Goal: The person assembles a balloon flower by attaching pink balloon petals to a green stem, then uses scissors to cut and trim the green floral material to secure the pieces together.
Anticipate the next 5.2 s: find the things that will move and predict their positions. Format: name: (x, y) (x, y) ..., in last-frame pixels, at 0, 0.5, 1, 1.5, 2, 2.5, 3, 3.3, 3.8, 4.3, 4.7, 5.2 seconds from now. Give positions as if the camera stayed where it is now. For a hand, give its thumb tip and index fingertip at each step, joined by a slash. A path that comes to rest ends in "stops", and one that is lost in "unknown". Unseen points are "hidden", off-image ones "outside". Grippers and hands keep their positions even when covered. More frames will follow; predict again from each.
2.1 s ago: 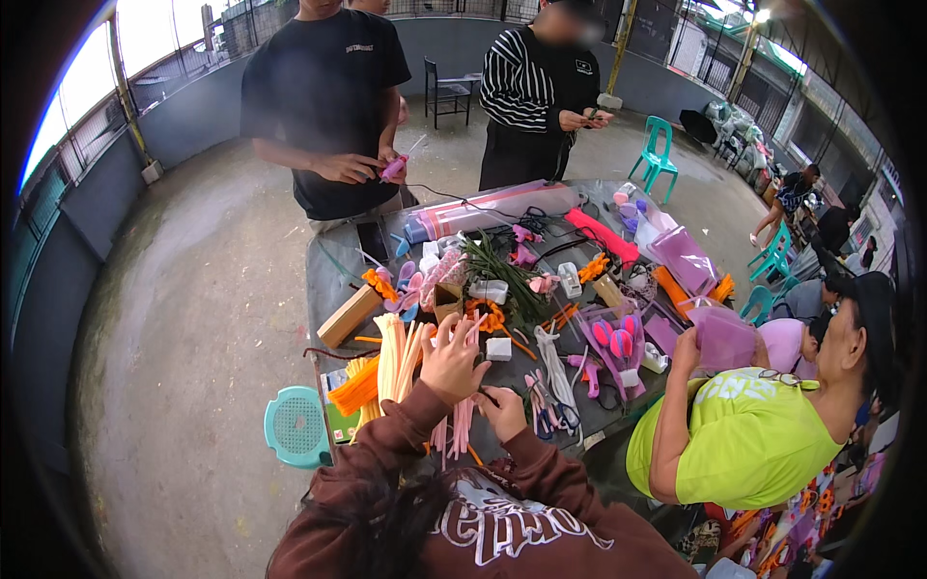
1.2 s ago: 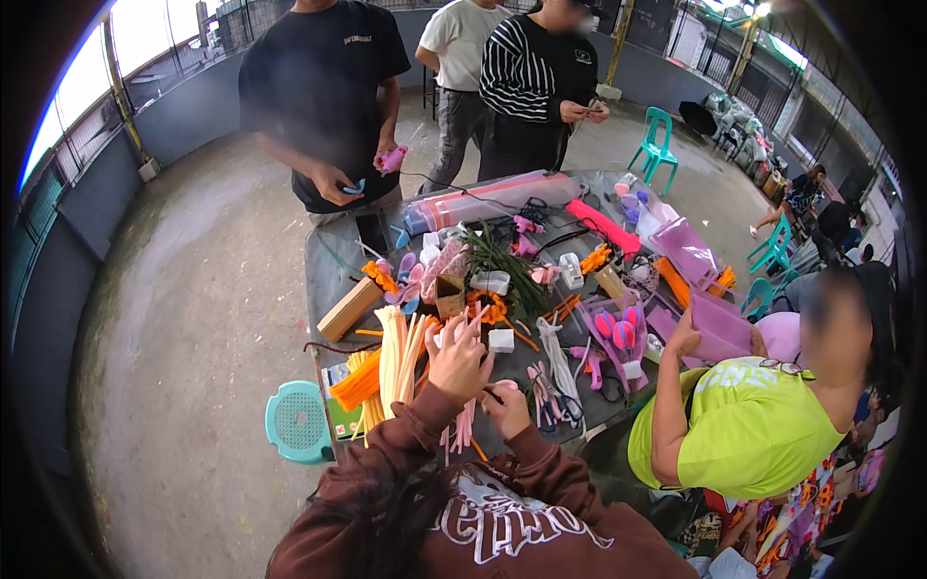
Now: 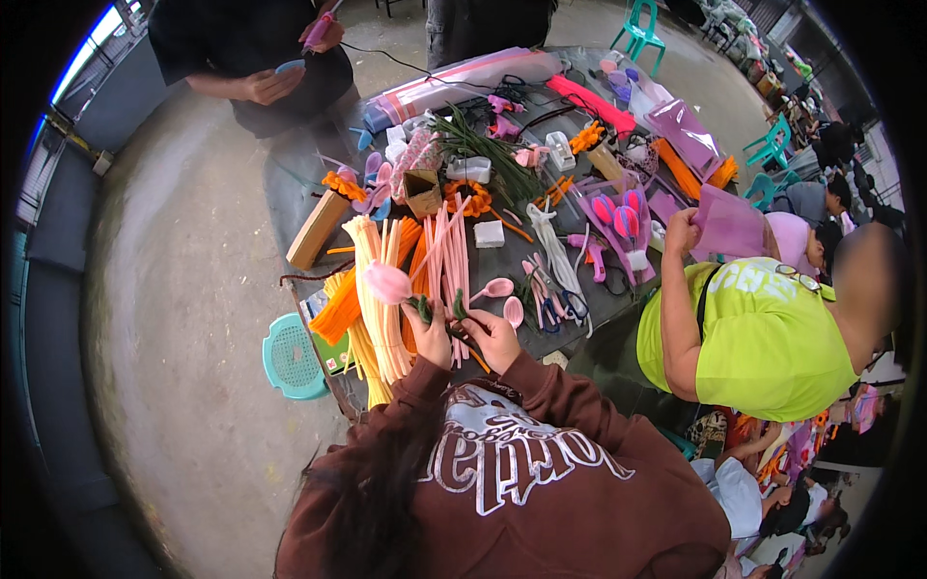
pink pipe-cleaner tulip: (388, 284) (423, 281) (391, 277) (398, 273) (405, 273) (414, 271) (419, 269) (414, 270) (417, 274) (363, 267) (408, 266) (392, 269)
dark green leaf bunch: (459, 305) (466, 300) (518, 200) hidden hidden hidden hidden hidden hidden hidden hidden hidden
bundled white cord: (556, 255) (556, 255) (556, 255) (556, 255) (556, 255) (556, 255) (529, 233) (547, 224) (526, 271) (515, 273) stops
left hand: (438, 300)/(423, 294) (455, 313)/(448, 295) (423, 300)/(417, 300) (427, 299)/(418, 297) (433, 304)/(425, 304) (437, 302)/(429, 298) (441, 301)/(432, 292) (438, 302)/(427, 297) (459, 303)/(447, 297) (401, 289)/(395, 296) (432, 300)/(425, 303) (417, 303)/(413, 293)
right hand: (464, 323)/(456, 318) (463, 323)/(460, 308) (522, 206)/(521, 203) (575, 226)/(575, 221) (562, 231)/(557, 225) (554, 233)/(554, 230) (546, 231)/(548, 231) (571, 212)/(574, 211) (470, 318)/(469, 303) (484, 332)/(481, 328) (482, 268)/(476, 260) (504, 215)/(507, 214)

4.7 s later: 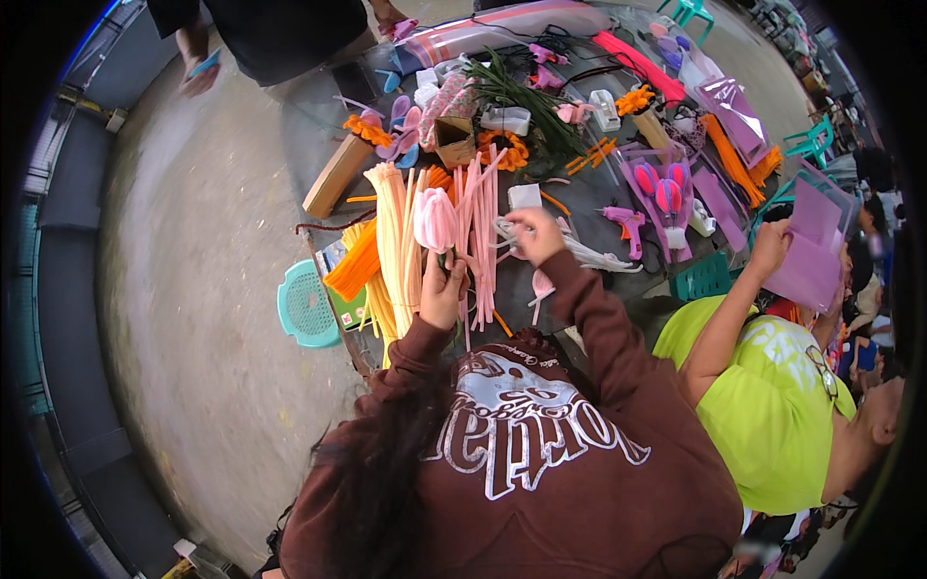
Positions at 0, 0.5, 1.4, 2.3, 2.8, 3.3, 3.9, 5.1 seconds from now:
pink pipe-cleaner tulip: (436, 221) (418, 223) (438, 220) (411, 213) (391, 216) (384, 216) (383, 220) (422, 204)
long green pipe cleaners: hidden hidden (558, 156) (454, 257) (440, 242) (439, 221) (436, 225) (459, 276)
dark green leaf bunch: hidden hidden (541, 208) (550, 241) stops
left hand: (460, 260)/(452, 264) (443, 262)/(440, 251) (461, 259)/(458, 242) (464, 245)/(454, 235) (440, 252)/(426, 257) (434, 256)/(415, 258) (433, 257)/(417, 262) (426, 235)/(469, 245)
right hand: (515, 228)/(510, 219) (542, 173)/(545, 171) (584, 187)/(580, 188) (497, 320)/(496, 320) (494, 157)/(492, 153) (478, 134)/(479, 134) (481, 108)/(485, 107) (571, 286)/(568, 280)

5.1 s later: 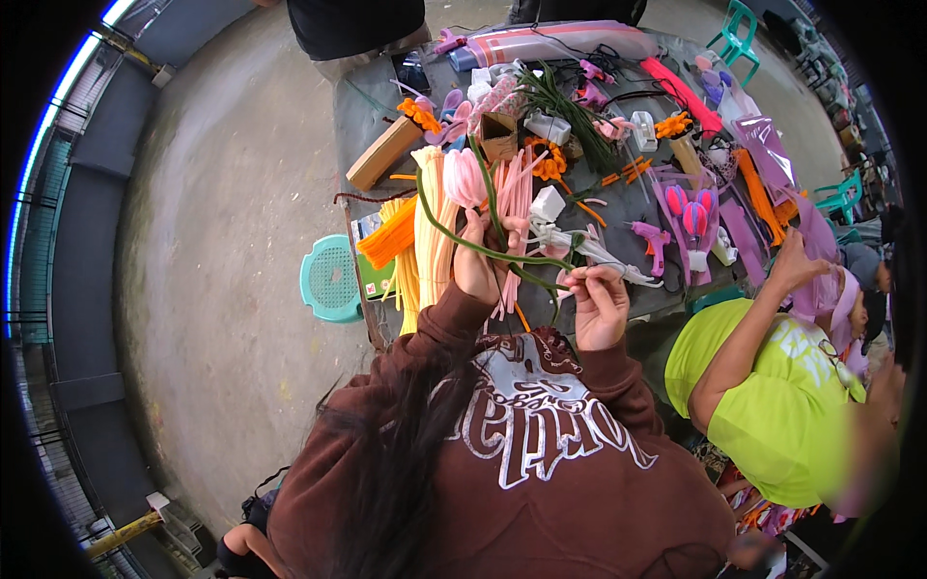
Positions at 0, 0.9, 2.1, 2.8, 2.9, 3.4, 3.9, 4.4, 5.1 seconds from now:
pink pipe-cleaner tulip: (465, 181) (384, 181) (491, 197) (529, 221) (531, 222) (569, 248) (573, 262) (556, 251) (532, 243)
long green pipe cleaners: (490, 253) (421, 217) (533, 220) (583, 270) (583, 272) (593, 286) (586, 292) (583, 289) (570, 261)
left hand: (464, 209)/(503, 226) (401, 213)/(416, 232) (505, 251)/(506, 234) (534, 288)/(527, 271) (534, 290)/(527, 273) (544, 296)/(544, 285) (542, 309)/(542, 296) (534, 300)/(533, 291) (531, 295)/(525, 281)
right hand: (594, 279)/(592, 272) (577, 259)/(577, 252) (547, 246)/(532, 227) (628, 234)/(608, 234) (632, 236)/(613, 235) (667, 248)/(649, 257) (665, 247)/(651, 277) (672, 252)/(657, 277) (585, 271)/(565, 265)

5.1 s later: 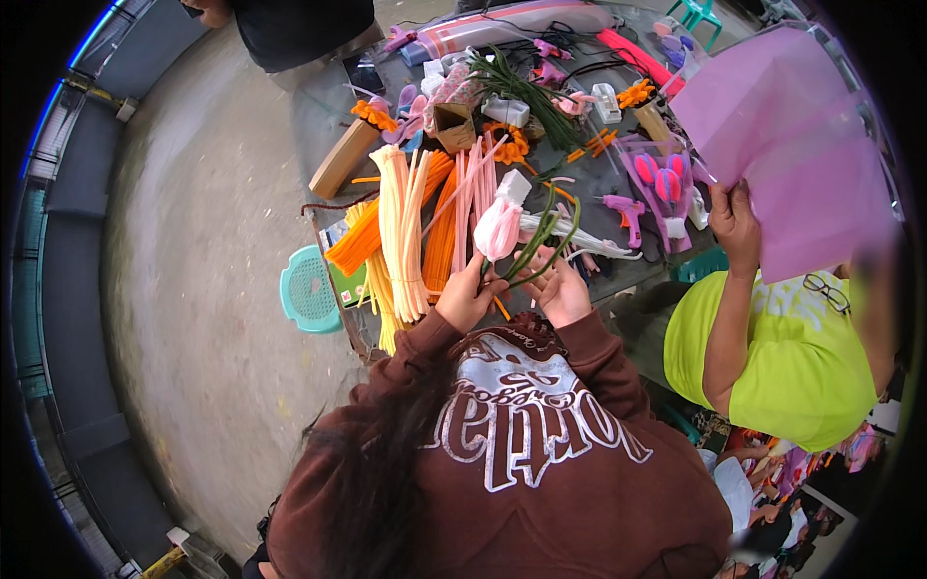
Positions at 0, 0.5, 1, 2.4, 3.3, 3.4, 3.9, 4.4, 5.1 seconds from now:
pink pipe-cleaner tulip: (498, 230) (444, 212) (453, 216) (402, 211) (409, 208) (410, 207) (416, 190) (437, 189) (392, 204)
long green pipe cleaners: (540, 243) (570, 265) (503, 275) (479, 260) (482, 268) (481, 268) (478, 243) (479, 252) (472, 265)
left hand: (504, 283)/(496, 270) (460, 255)/(442, 243) (489, 270)/(474, 262) (458, 248)/(433, 258) (459, 252)/(434, 259) (460, 252)/(433, 258) (467, 236)/(441, 240) (476, 252)/(448, 248) (447, 241)/(420, 248)
right hand: (557, 252)/(537, 248) (599, 244)/(581, 245) (529, 265)/(516, 270) (512, 286)/(504, 270) (516, 286)/(505, 282) (515, 285)/(503, 278) (488, 250)/(474, 255) (491, 256)/(480, 287) (490, 269)/(486, 291)

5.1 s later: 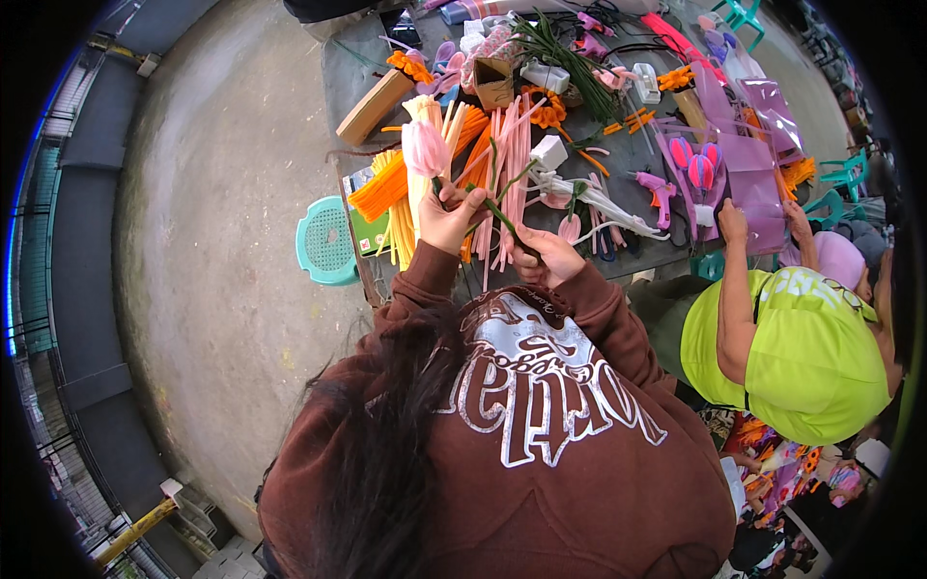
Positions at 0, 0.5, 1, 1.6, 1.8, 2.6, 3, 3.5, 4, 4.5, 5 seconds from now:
pink pipe-cleaner tulip: (426, 149) (411, 150) (408, 147) (399, 149) (399, 147) (394, 151) (390, 154) (431, 148) (426, 154) (426, 152) (455, 122)
long green pipe cleaners: (503, 220) (499, 224) (495, 221) (493, 223) (492, 221) (496, 222) (497, 203) (508, 207) (528, 220) (550, 211) (614, 191)
left hand: (479, 192)/(450, 196) (469, 192)/(440, 197) (467, 190)/(438, 196) (458, 187)/(429, 195) (459, 187)/(430, 194) (456, 185)/(428, 195) (456, 183)/(430, 194) (504, 200)/(476, 187) (498, 200)/(463, 193) (484, 192)/(462, 187) (471, 168)/(466, 170)
right hand: (521, 226)/(514, 248) (521, 240)/(516, 256) (521, 241)/(513, 256) (521, 245)/(525, 265) (523, 245)/(527, 264) (530, 236)/(515, 249) (531, 230)/(526, 227) (530, 230)/(525, 225) (552, 215)/(543, 213) (557, 219)/(547, 202) (602, 210)/(591, 205)

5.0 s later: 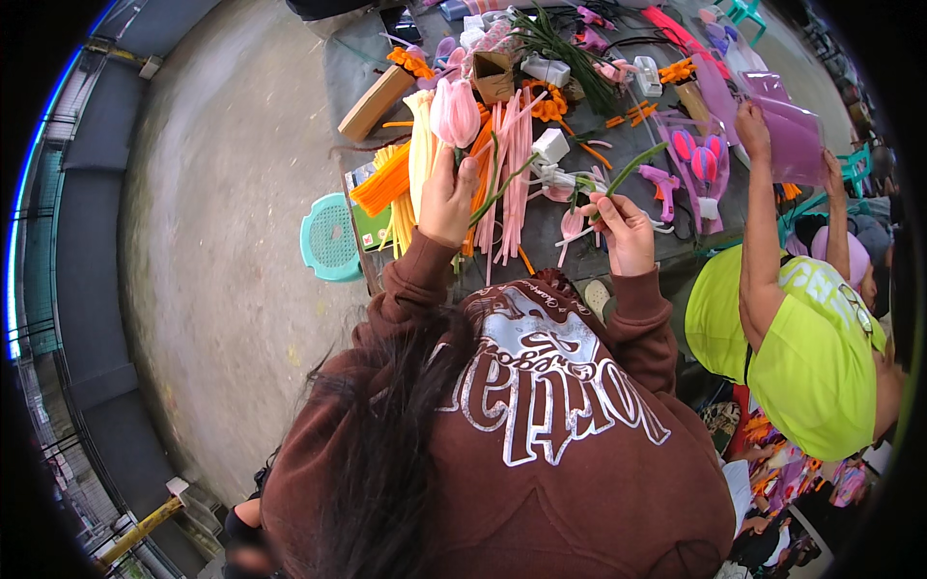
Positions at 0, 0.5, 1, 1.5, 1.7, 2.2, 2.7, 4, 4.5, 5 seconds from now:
pink pipe-cleaner tulip: (455, 114) (453, 131) (534, 175) (534, 174) (534, 174) (509, 157) (516, 160) stops
long green pipe cleaners: (616, 182) (577, 195) (570, 193) (578, 197) (573, 198) (592, 207) (554, 213) (522, 207) stops
bundled white cord: (594, 187) (594, 187) (594, 187) (594, 187) (594, 187) (594, 187) (594, 187) (594, 187) (621, 175) (612, 172)
blue-handled scissors: hidden hidden hidden hidden hidden hidden hidden hidden (650, 217) (602, 270)
left hand: (471, 160)/(466, 163) (474, 184)/(459, 167) (531, 217)/(535, 209) (544, 236)/(546, 224) (549, 242)/(550, 229) (510, 227)/(509, 211) (513, 224)/(506, 221) (519, 223)/(525, 209) (515, 219)/(521, 205) (517, 216)/(521, 188)
right hand: (604, 202)/(592, 197) (569, 214)/(555, 214) (565, 210)/(551, 215) (573, 209)/(561, 214) (569, 211)/(556, 217) (585, 215)/(572, 222) (554, 225)/(544, 226) (613, 242)/(630, 225) (647, 229)/(669, 230) (603, 301)/(607, 293)

